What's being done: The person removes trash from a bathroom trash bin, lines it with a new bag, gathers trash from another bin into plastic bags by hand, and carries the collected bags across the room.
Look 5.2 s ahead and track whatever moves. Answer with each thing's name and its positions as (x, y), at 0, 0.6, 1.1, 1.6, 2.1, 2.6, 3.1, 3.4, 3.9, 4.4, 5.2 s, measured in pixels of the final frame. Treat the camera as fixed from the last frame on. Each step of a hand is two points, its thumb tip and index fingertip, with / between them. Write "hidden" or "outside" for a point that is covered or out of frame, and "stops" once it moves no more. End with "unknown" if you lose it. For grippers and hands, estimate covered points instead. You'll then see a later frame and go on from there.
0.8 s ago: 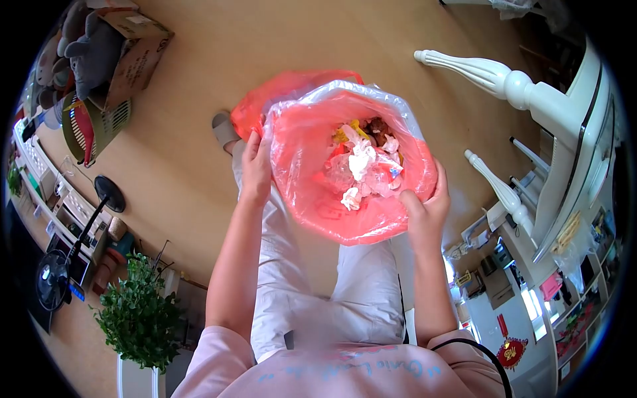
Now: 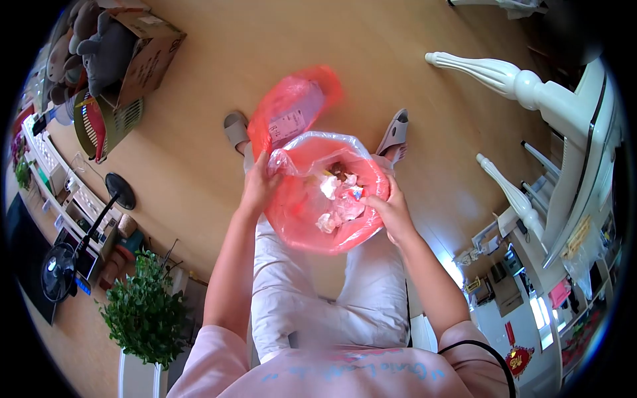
small trash bin with red liner: (325, 194) (312, 193) (316, 174) (361, 124) (367, 122) stops
red plastic bag with handles: (292, 107) (278, 117) (272, 112) (290, 108) (296, 106) (305, 107) (306, 106) (314, 113) (304, 138) (218, 281) hidden
clear plastic bag of trash: (333, 197) (313, 189) (314, 169) (361, 119) (371, 116) (374, 120) (377, 121) (369, 123) (374, 159) (322, 325) hidden
left hand: (281, 173)/(273, 157) (266, 177)/(261, 162) (270, 164)/(263, 154) (322, 125)/(313, 118) (315, 128)/(307, 125) (334, 137)/(327, 144) (330, 137)/(324, 145) (331, 157)/(327, 154) (277, 219)/(275, 211) (198, 384)/(202, 374) unknown
right hand: (367, 196)/(372, 175) (304, 107)/(320, 86) (313, 121)/(323, 110) (395, 105)/(399, 97) (418, 101)/(419, 97) (418, 122)/(416, 119) (420, 127)/(420, 127) (382, 159)/(381, 150) (406, 245)/(407, 231) (375, 379)/(368, 375) unknown

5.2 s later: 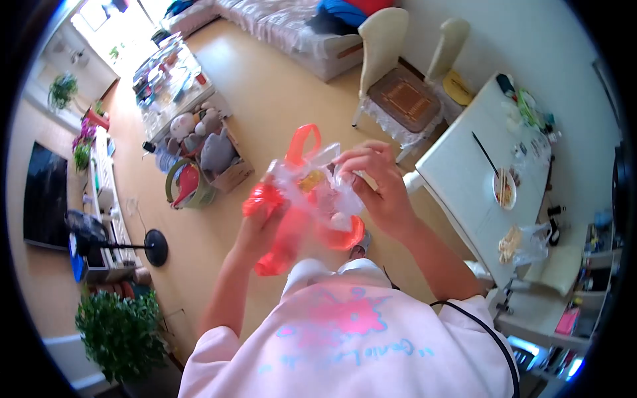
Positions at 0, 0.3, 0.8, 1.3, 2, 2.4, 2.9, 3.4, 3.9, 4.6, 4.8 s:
red plastic bag with handles: (282, 224) (301, 242) (381, 296) (461, 397) outside outside hidden hidden hidden hidden hidden
clear plastic bag of trash: (318, 192) (356, 228) (406, 339) outside outside outside outside hidden hidden hidden hidden
left hand: (284, 212)/(276, 180) (333, 229)/(332, 190) (415, 331)/(424, 313) outside unknown
right hand: (350, 173)/(349, 171) (380, 189)/(375, 180) (433, 314)/(421, 307) outside outside outside outside unknown

